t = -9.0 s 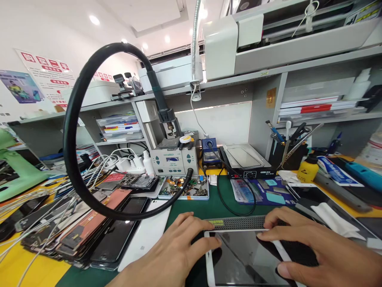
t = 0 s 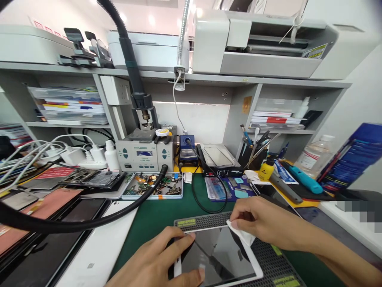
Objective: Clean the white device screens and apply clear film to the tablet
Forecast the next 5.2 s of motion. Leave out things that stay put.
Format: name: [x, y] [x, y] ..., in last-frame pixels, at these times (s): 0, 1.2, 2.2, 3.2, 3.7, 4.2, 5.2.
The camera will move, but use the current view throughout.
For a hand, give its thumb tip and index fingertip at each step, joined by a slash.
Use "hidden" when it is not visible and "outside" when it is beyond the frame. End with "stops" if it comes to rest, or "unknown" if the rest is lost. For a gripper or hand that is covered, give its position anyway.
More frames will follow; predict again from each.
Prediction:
white tablet: [216, 257] hidden [214, 252] hidden hidden hidden [208, 275]
white cleaning cloth: [242, 234] [243, 237] [196, 241] outside outside outside outside
right hand: [233, 220]/[237, 231] [239, 225]/[238, 233] [182, 238]/[190, 236] outside outside outside outside

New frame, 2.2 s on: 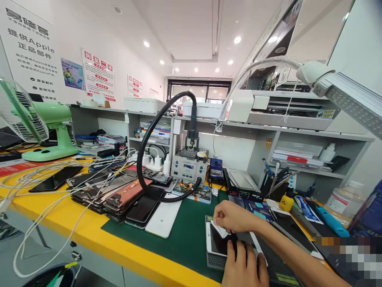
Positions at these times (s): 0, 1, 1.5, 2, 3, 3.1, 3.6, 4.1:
white tablet: [233, 242] hidden hidden hidden [229, 243] [229, 243] [237, 244] [244, 244]
white cleaning cloth: [220, 230] [210, 258] [215, 257] [222, 258] [233, 261] [239, 262] [262, 265] [259, 265]
left hand: [272, 277]/[260, 254] outside/[259, 255] outside/[260, 253] unknown
right hand: [212, 224]/[216, 227] [207, 254]/[208, 257] [217, 255]/[217, 252] [219, 255]/[217, 254] [232, 259]/[227, 257] [238, 261]/[234, 259] [261, 265]/[257, 261] [258, 266]/[253, 261]

